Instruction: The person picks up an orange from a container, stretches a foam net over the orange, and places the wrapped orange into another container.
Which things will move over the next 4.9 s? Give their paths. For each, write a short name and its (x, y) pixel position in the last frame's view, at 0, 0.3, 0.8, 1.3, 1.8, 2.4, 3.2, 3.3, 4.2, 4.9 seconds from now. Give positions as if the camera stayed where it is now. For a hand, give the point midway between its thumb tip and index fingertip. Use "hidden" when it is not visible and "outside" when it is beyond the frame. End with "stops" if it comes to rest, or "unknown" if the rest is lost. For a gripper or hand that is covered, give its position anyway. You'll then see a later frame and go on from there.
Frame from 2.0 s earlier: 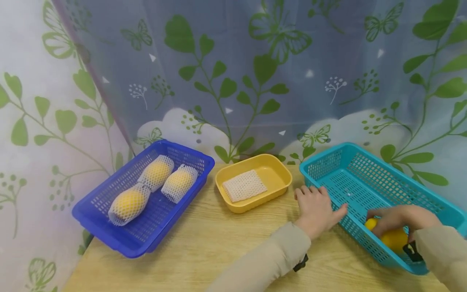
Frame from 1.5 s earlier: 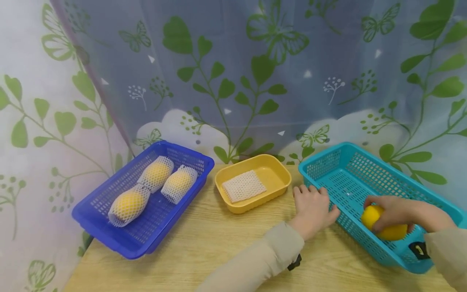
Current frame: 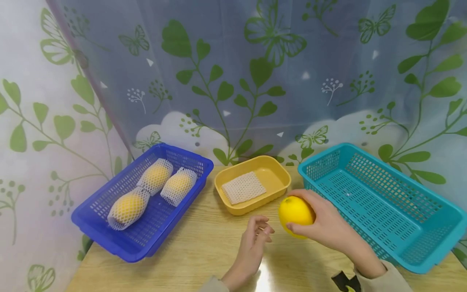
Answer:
yellow-orange fruit: (296, 216) (285, 222) (272, 235) (266, 248) (263, 255) stops
left hand: (268, 220) (262, 228) (262, 235) (265, 241) (269, 242) (269, 243) (270, 248) stops
right hand: (285, 207) (275, 212) (269, 225) (264, 239) (260, 247) (269, 238) (255, 188) (252, 184) (244, 189) (247, 184)

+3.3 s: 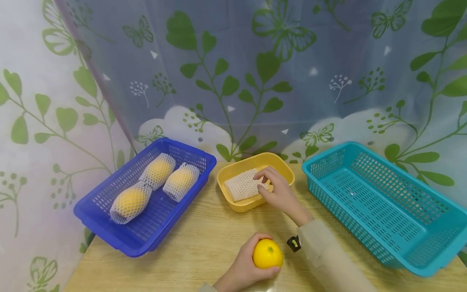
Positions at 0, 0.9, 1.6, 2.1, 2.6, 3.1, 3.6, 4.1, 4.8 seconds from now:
white foam net sleeve: (245, 185) (243, 186) (244, 181) (251, 170) (258, 165) (266, 172) (263, 196) (256, 214) (255, 229)
left hand: (273, 247) (274, 246) (274, 247) (274, 246) (273, 246) (261, 226) (254, 205) (256, 205) (257, 211)
right hand: (255, 182) (247, 187) (250, 181) (256, 169) (265, 166) (274, 179) (272, 203) (264, 219) (263, 222)

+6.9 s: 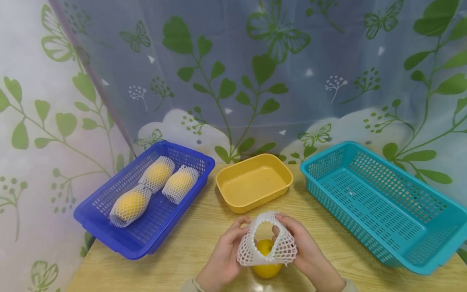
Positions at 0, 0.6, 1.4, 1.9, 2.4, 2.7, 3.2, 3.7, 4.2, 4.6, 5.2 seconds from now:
yellow-orange fruit: (267, 259) (267, 259) (267, 259) (267, 259) (267, 259) (267, 257) (266, 255) (267, 256) (258, 253) (255, 248) (250, 247)
white foam net sleeve: (266, 242) (267, 250) (267, 257) (267, 257) (267, 258) (267, 258) (266, 256) (267, 258) (258, 254) (257, 249) (252, 249)
left hand: (248, 221) (248, 228) (252, 237) (251, 237) (247, 235) (254, 235) (266, 248) (268, 251) (262, 247) (259, 243) (253, 240)
right hand: (274, 214) (276, 224) (272, 232) (274, 233) (276, 235) (277, 235) (276, 235) (276, 235) (265, 231) (265, 232) (262, 235)

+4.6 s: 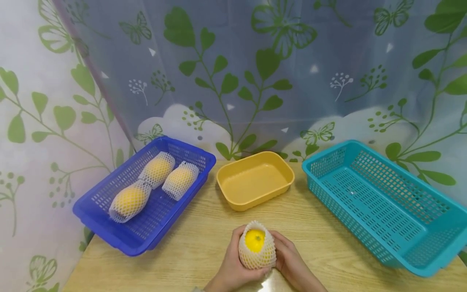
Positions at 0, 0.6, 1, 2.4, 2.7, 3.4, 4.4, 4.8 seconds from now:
yellow-orange fruit: (256, 247) (251, 246) (252, 247) (260, 241) (258, 241) (262, 237) (253, 234) (234, 224)
white foam net sleeve: (257, 247) (252, 247) (254, 248) (261, 242) (260, 242) (262, 238) (253, 235) (234, 226)
left hand: (259, 241) (254, 239) (252, 234) (251, 228) (253, 228) (250, 228) (252, 226) (234, 217)
right hand: (265, 231) (262, 233) (265, 231) (272, 229) (271, 229) (275, 230) (267, 229) (262, 219)

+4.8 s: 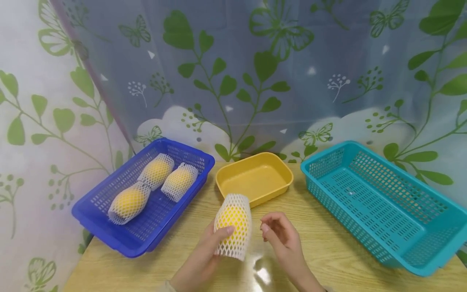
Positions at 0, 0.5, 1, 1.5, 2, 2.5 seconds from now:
yellow-orange fruit: (233, 225) (191, 208) (152, 197) (145, 205) (152, 209) hidden
white foam net sleeve: (233, 226) (191, 209) (152, 199) (147, 206) (154, 208) hidden
left hand: (233, 218) (194, 202) (160, 192) (151, 199) (156, 207) unknown
right hand: (261, 220) (233, 198) (200, 192) (179, 206) (178, 208) unknown

